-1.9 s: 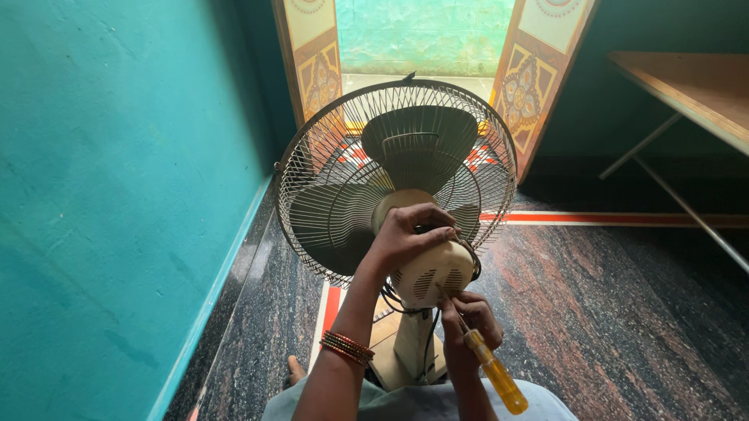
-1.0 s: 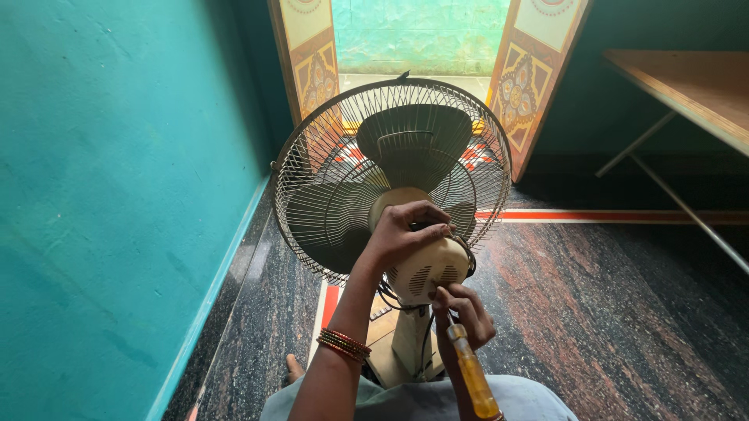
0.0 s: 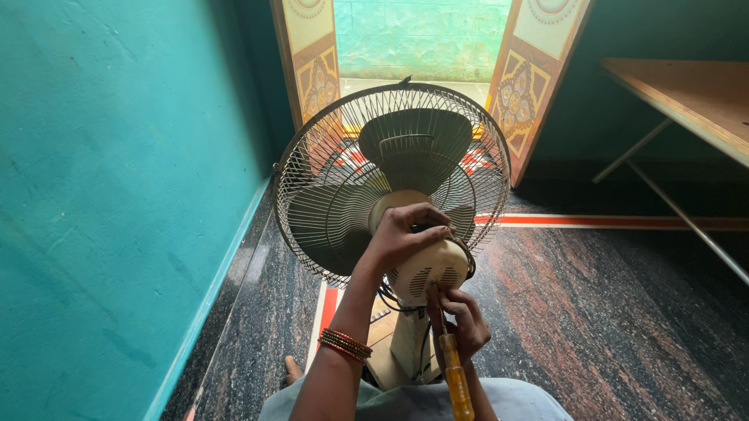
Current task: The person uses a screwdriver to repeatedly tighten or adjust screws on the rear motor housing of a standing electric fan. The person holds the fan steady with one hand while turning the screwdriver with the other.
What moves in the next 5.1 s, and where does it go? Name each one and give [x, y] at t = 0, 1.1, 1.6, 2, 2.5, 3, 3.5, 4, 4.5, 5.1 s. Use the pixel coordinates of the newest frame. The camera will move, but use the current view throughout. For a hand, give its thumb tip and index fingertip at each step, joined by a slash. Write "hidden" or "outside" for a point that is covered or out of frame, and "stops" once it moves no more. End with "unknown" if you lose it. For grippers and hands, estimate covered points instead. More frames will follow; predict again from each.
yellow-handled screwdriver: [452, 363] [475, 354] [477, 351] [480, 347] [481, 345] [493, 332] [490, 335] [494, 307] [462, 258] [460, 233]
left hand: [447, 233]/[449, 221] [447, 232]/[449, 222] [447, 233]/[449, 223] [447, 233]/[449, 222] [446, 234]/[448, 223] [446, 235]/[448, 223] [446, 234]/[448, 223] [446, 233]/[447, 222] [433, 238]/[448, 229] [471, 243]/[460, 235]
right hand: [431, 294]/[442, 300] [441, 285]/[445, 306] [441, 282]/[447, 307] [439, 280]/[446, 304] [441, 280]/[446, 304] [442, 279]/[443, 299] [441, 280]/[445, 302] [437, 281]/[438, 302] [434, 292]/[446, 316] [443, 272]/[451, 286]

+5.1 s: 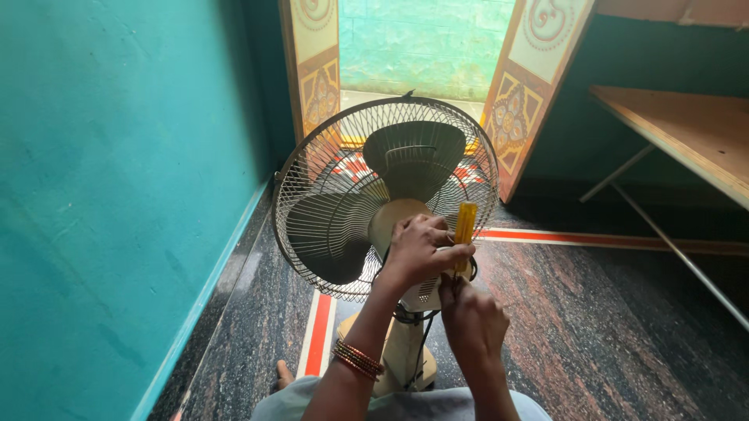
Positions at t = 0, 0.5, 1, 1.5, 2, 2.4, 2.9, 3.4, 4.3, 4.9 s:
yellow-handled screwdriver: [462, 243] [456, 249] [560, 348] [473, 363] [470, 360] [471, 358] [467, 358] [460, 357] [482, 345] [482, 346]
left hand: [474, 253]/[462, 245] [461, 254]/[456, 252] [459, 275]/[460, 252] [453, 268]/[458, 249] stops
right hand: [445, 280]/[452, 295] [460, 241]/[453, 237] [571, 334]/[561, 342] [461, 368]/[478, 347] [452, 361]/[474, 338] [453, 360]/[474, 337] [449, 361]/[470, 337] [443, 356]/[458, 333] [467, 333]/[473, 334] [458, 332]/[465, 316]

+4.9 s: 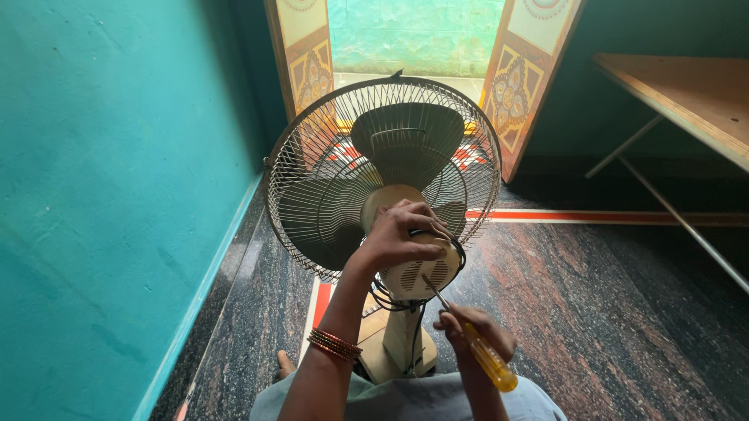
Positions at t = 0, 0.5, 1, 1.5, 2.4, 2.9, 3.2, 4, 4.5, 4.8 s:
yellow-handled screwdriver: [472, 336] [458, 346] [457, 346] [444, 350] [471, 338] [470, 363] [495, 346] [479, 336] [466, 341] [466, 341]
right hand: [447, 322]/[454, 305] [431, 313]/[446, 314] [423, 314]/[448, 319] [422, 315]/[431, 309] [440, 288]/[445, 302] [436, 326]/[439, 323] [470, 331]/[461, 342] [476, 344]/[481, 328] [456, 351]/[468, 330] [461, 348]/[470, 332]

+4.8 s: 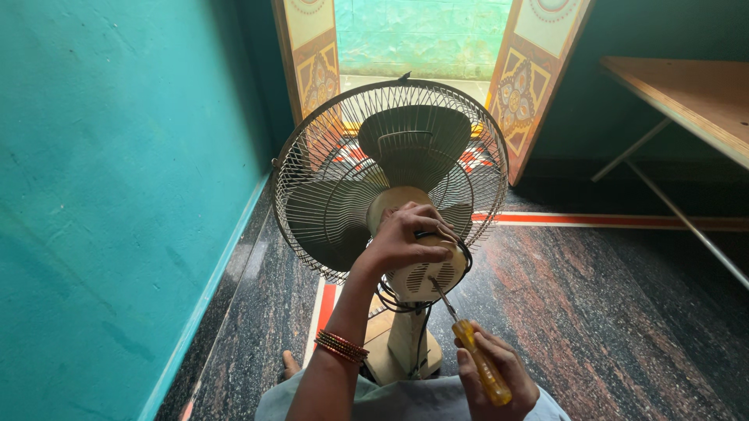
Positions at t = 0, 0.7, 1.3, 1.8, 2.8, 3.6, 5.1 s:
yellow-handled screwdriver: [472, 345] [473, 344] [475, 335] [453, 322] [453, 327] [432, 347] [451, 342]
right hand: [466, 351]/[476, 336] [468, 352]/[476, 345] [492, 351]/[493, 357] [451, 348]/[455, 309] [456, 345]/[448, 300] [445, 330]/[421, 320] [465, 329]/[435, 317]

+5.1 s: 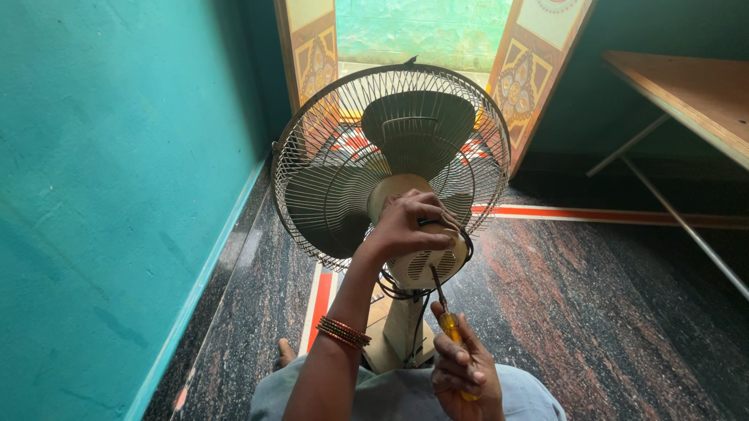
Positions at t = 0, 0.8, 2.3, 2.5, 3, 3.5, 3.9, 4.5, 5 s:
yellow-handled screwdriver: [452, 331] [451, 331] [465, 321] [475, 317] [462, 321] stops
right hand: [465, 319]/[435, 306] [464, 320]/[434, 309] [461, 323]/[475, 307] [471, 327]/[478, 313] [460, 329]/[466, 313] stops

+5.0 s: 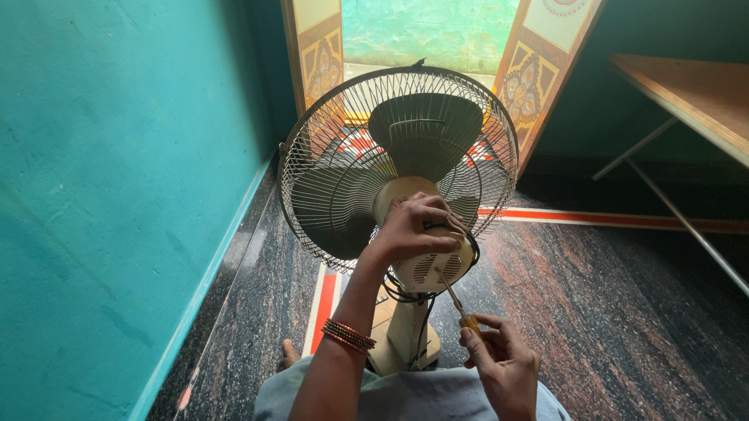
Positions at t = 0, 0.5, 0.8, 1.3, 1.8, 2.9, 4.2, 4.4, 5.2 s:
yellow-handled screwdriver: [468, 322] [466, 323] [461, 328] [455, 323] [480, 340] [491, 327] [483, 326] [482, 325] [469, 322]
right hand: [469, 332]/[475, 318] [466, 331]/[472, 317] [455, 331]/[469, 313] [462, 321]/[451, 321] [495, 341]/[471, 325] [492, 337]/[500, 323] [480, 340]/[486, 329] [478, 342]/[484, 329] [472, 348]/[472, 331]

